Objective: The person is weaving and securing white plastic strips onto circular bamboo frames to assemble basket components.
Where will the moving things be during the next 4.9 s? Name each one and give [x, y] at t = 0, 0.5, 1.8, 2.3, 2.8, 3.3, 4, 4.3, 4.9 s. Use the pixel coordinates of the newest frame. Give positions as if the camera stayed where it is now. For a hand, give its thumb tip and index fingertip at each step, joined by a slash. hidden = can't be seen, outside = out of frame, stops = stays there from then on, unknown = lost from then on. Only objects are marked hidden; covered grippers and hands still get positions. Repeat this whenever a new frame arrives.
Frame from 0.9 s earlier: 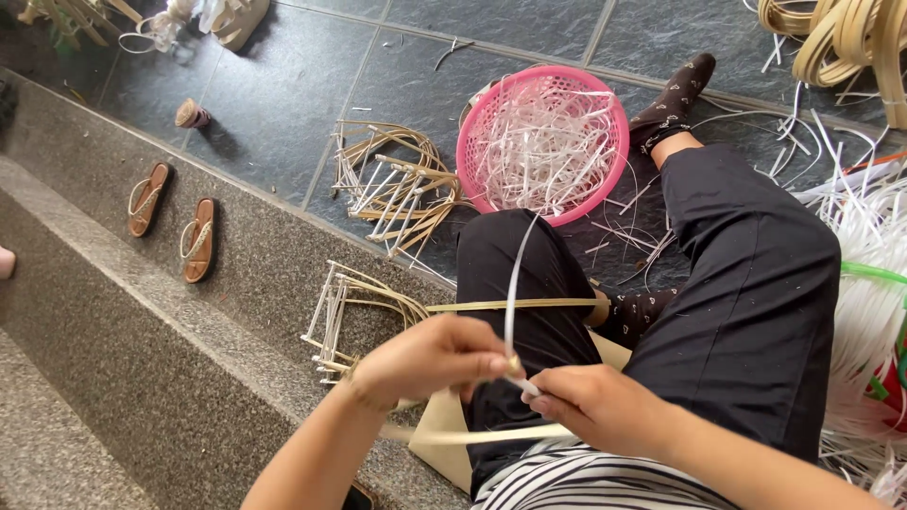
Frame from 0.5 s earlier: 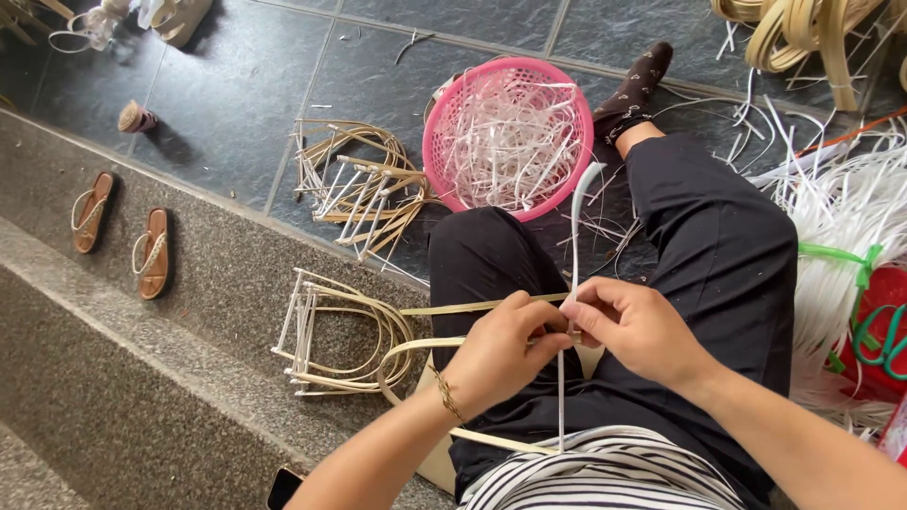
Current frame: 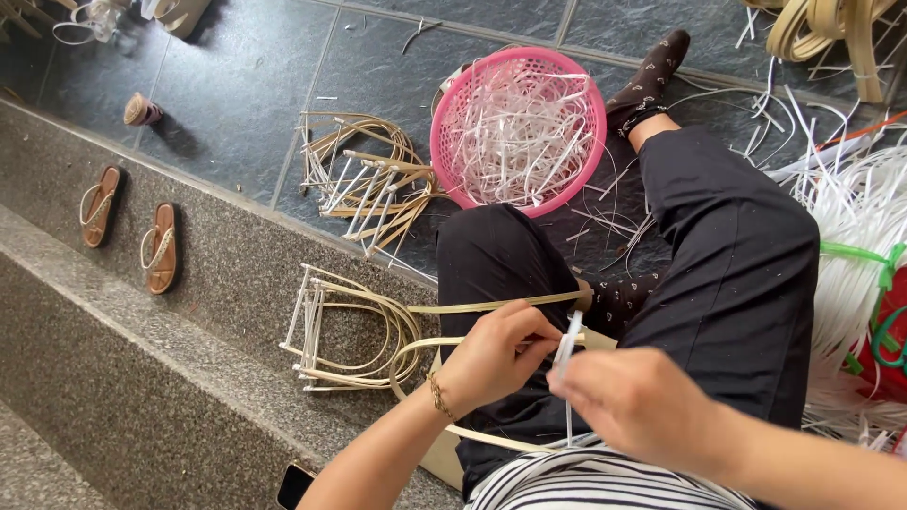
curved bamboo strip frame: [395, 363] [390, 355] [397, 348] [394, 367] [397, 351] [406, 361] [405, 360] [405, 364] [422, 355]
white plastic strip: [568, 347] [564, 369] [586, 350] [581, 366] [565, 355] [573, 366] [579, 376] [575, 370] [584, 364]
left hand: [547, 347]/[551, 336] [551, 352]/[556, 340] [587, 352]/[574, 350] [571, 352]/[573, 344] [562, 316]/[550, 310] [574, 340]/[565, 331] [581, 347]/[578, 337] [578, 338]/[568, 323] [561, 336]/[568, 317]
right hand: [565, 387]/[563, 375] [603, 364]/[587, 356] [609, 325]/[606, 352] [591, 350]/[598, 346] [590, 342]/[571, 339] [596, 299]/[571, 291] [594, 341]/[587, 317] [592, 329]/[584, 328] [588, 328]/[574, 318]

